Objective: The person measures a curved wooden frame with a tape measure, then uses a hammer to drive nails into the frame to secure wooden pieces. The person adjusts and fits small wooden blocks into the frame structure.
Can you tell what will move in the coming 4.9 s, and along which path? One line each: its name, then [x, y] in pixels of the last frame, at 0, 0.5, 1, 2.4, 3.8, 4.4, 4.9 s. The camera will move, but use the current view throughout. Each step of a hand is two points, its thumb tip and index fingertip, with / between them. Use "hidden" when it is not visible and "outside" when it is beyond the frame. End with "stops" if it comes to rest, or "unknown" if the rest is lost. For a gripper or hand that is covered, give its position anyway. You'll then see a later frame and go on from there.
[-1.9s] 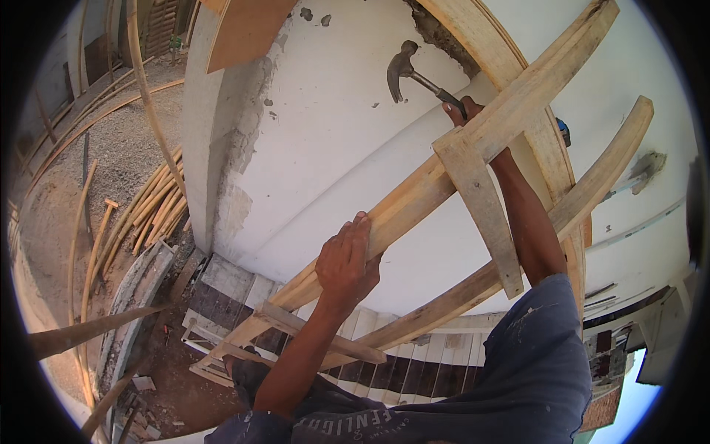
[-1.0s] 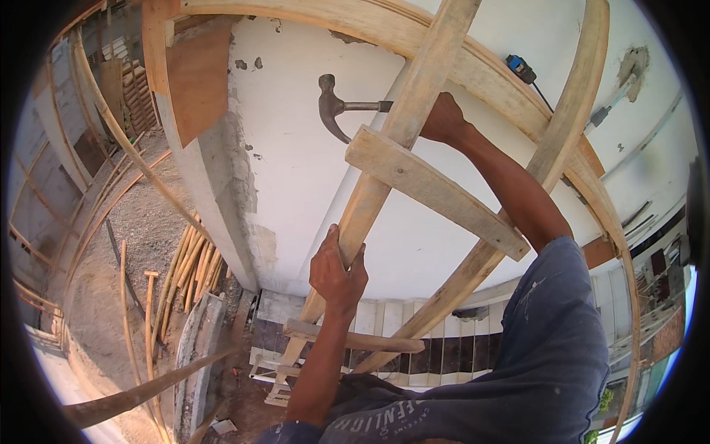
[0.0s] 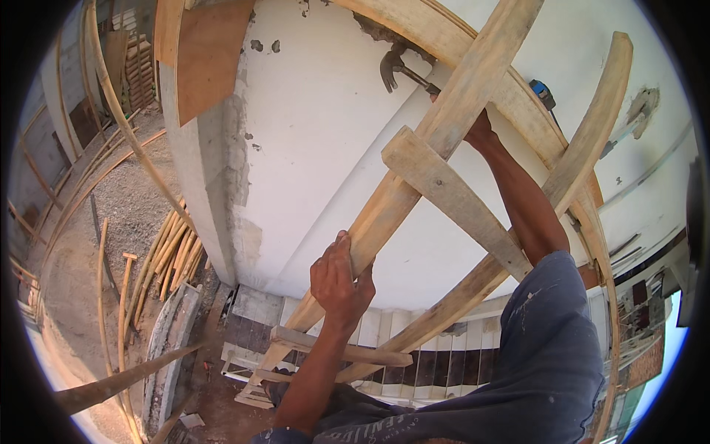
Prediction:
claw hammer with black grip: [417, 78] [404, 109] [401, 92] [454, 116] [454, 90] [444, 99] [429, 101]
right hand: [435, 109]/[437, 105] [428, 107]/[434, 104] [430, 108]/[434, 103] [482, 116]/[478, 103] [458, 128]/[461, 102] [457, 124]/[457, 108] [455, 117]/[456, 103]

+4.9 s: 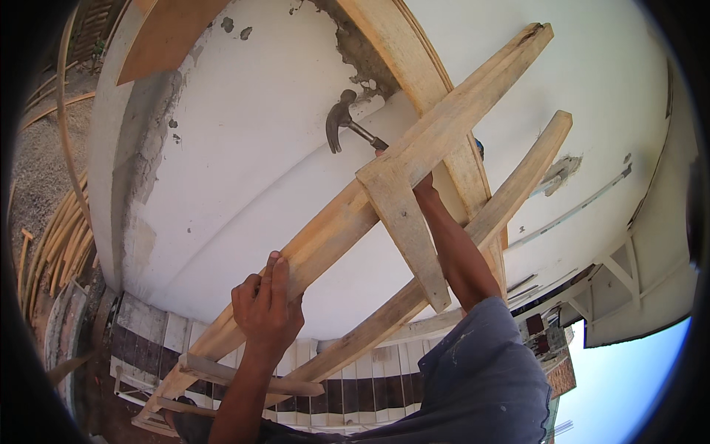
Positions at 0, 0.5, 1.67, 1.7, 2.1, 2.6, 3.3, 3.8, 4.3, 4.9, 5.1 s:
claw hammer with black grip: [365, 134] [348, 154] [391, 133] [384, 135] [372, 136] [358, 151] [374, 112] [351, 85] [353, 74] [330, 106] [359, 82]
right hand: [386, 154]/[390, 141] [373, 169]/[379, 154] [382, 173]/[386, 157] [386, 169]/[391, 152] [391, 166]/[394, 149] [395, 162]/[404, 158] [377, 133]/[384, 140] [369, 108]/[383, 126] [361, 96]/[374, 119] [348, 114]/[369, 130] [366, 102]/[382, 128]

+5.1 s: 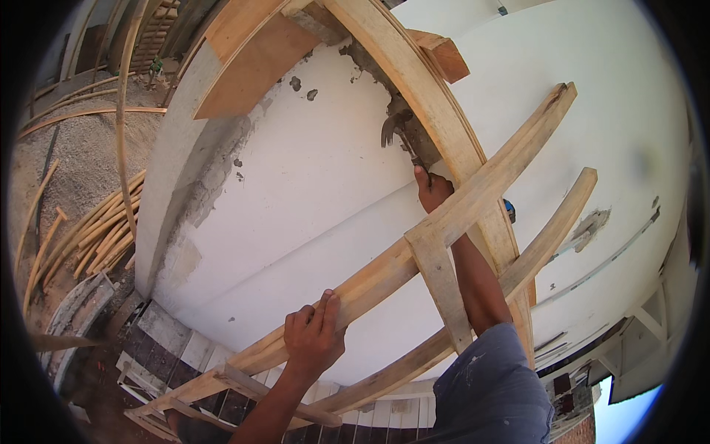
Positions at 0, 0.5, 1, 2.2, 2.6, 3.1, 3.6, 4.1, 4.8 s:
claw hammer with black grip: [408, 149] [393, 203] [466, 280] [464, 271] [460, 270] [475, 274] [495, 281] [505, 289] [500, 295]
short wooden block: [442, 54] [442, 54] [442, 54] [445, 50] [436, 48] [407, 147] [329, 202] [384, 166] [412, 135]
left hand: [336, 323]/[335, 295] [337, 319]/[331, 292] [323, 313]/[317, 289] [447, 59]/[415, 8] [433, 66]/[407, 20] [333, 217]/[271, 128] [320, 240]/[307, 201] [383, 202]/[381, 176] [448, 184]/[430, 145]
right hand: [414, 168]/[426, 191] [413, 229]/[428, 233] [483, 300]/[494, 314] [452, 290]/[442, 307] [446, 291]/[438, 307] [456, 292]/[448, 303] [474, 292]/[467, 302] [483, 298]/[477, 299] [478, 302]/[473, 303]

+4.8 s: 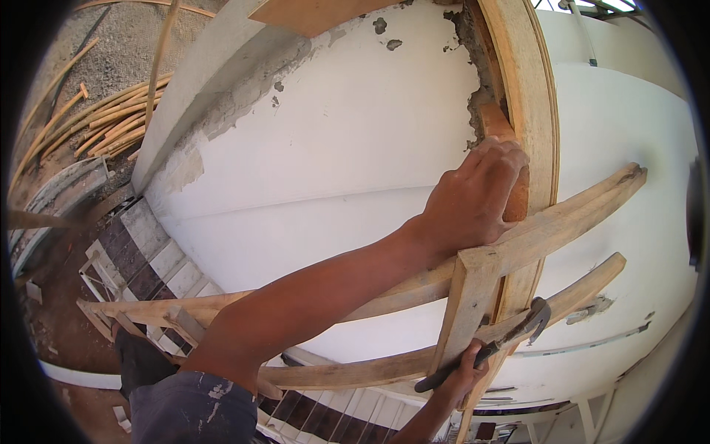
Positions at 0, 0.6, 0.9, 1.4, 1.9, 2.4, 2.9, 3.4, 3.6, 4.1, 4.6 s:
claw hammer with black grip: [499, 343] [510, 344] [504, 343] [495, 344] [485, 340] [495, 342] [501, 344] [500, 343] [496, 343] [488, 336] [476, 337]
short wooden block: [505, 139] [503, 144] [505, 145] [505, 156] [496, 162] [500, 164] [505, 163] [505, 169] [503, 172] [492, 169] [489, 165]
left hand: [516, 211]/[524, 161] [517, 210]/[524, 160] [524, 211]/[521, 148] [490, 193]/[514, 141] [494, 188]/[506, 135] [498, 207]/[508, 154] [495, 214]/[513, 167] [488, 206]/[512, 164] [502, 210]/[512, 157] [495, 194]/[505, 144] [490, 192]/[496, 141]
right hand: [476, 342]/[468, 339] [477, 349]/[476, 342] [475, 348]/[471, 342] [469, 345]/[458, 342] [463, 342]/[451, 339] [470, 341]/[458, 339] [475, 344]/[467, 342] [469, 346]/[461, 343] [470, 347]/[459, 344] [460, 342]/[449, 339] [453, 340]/[445, 341]

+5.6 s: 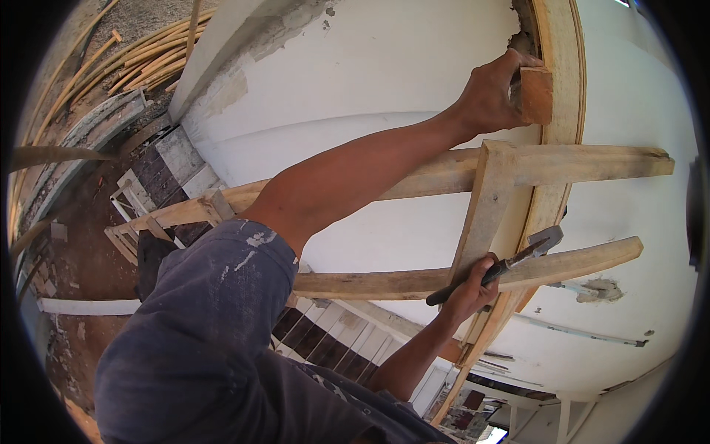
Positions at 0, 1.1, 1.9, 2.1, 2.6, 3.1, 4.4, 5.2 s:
claw hammer with black grip: [513, 261] [513, 272] [603, 158] [628, 203] [568, 192] [569, 216] stops
short wooden block: [534, 93] [527, 95] [524, 93] [520, 94] [509, 83] [504, 73] [537, 87] [535, 83]
left hand: [540, 124]/[535, 68] [533, 125]/[533, 70] [529, 122]/[528, 69] [525, 121]/[525, 71] [515, 110]/[507, 58] [514, 110]/[503, 61] [116, 251]/[115, 245] [144, 290]/[142, 283]
right hand: [491, 257]/[479, 260] [496, 267]/[488, 259] [591, 159]/[580, 171] [616, 207]/[606, 203] [566, 195]/[561, 195] [563, 171]/[576, 167] [517, 105]/[554, 91] [525, 112]/[566, 102]

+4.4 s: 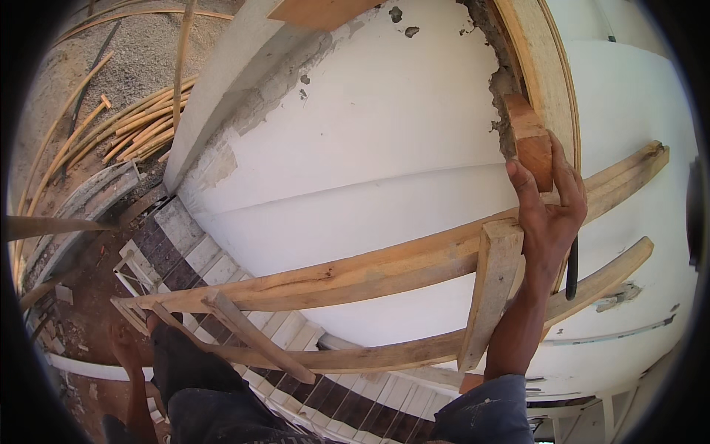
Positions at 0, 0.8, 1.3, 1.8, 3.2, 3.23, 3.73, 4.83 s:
left hand: [126, 334]/[124, 328] [158, 368]/[156, 362] [150, 345]/[147, 338] [132, 327]/[129, 319] [129, 334]/[126, 325] [130, 335]/[127, 327] [128, 336]/[125, 327] [412, 112]/[412, 104]
right hand: [511, 165]/[546, 137] [521, 170]/[560, 145] [512, 175]/[550, 142] [506, 168]/[547, 140] [508, 166]/[550, 141] [509, 166]/[551, 142] [509, 165]/[550, 142] [507, 173]/[548, 148]

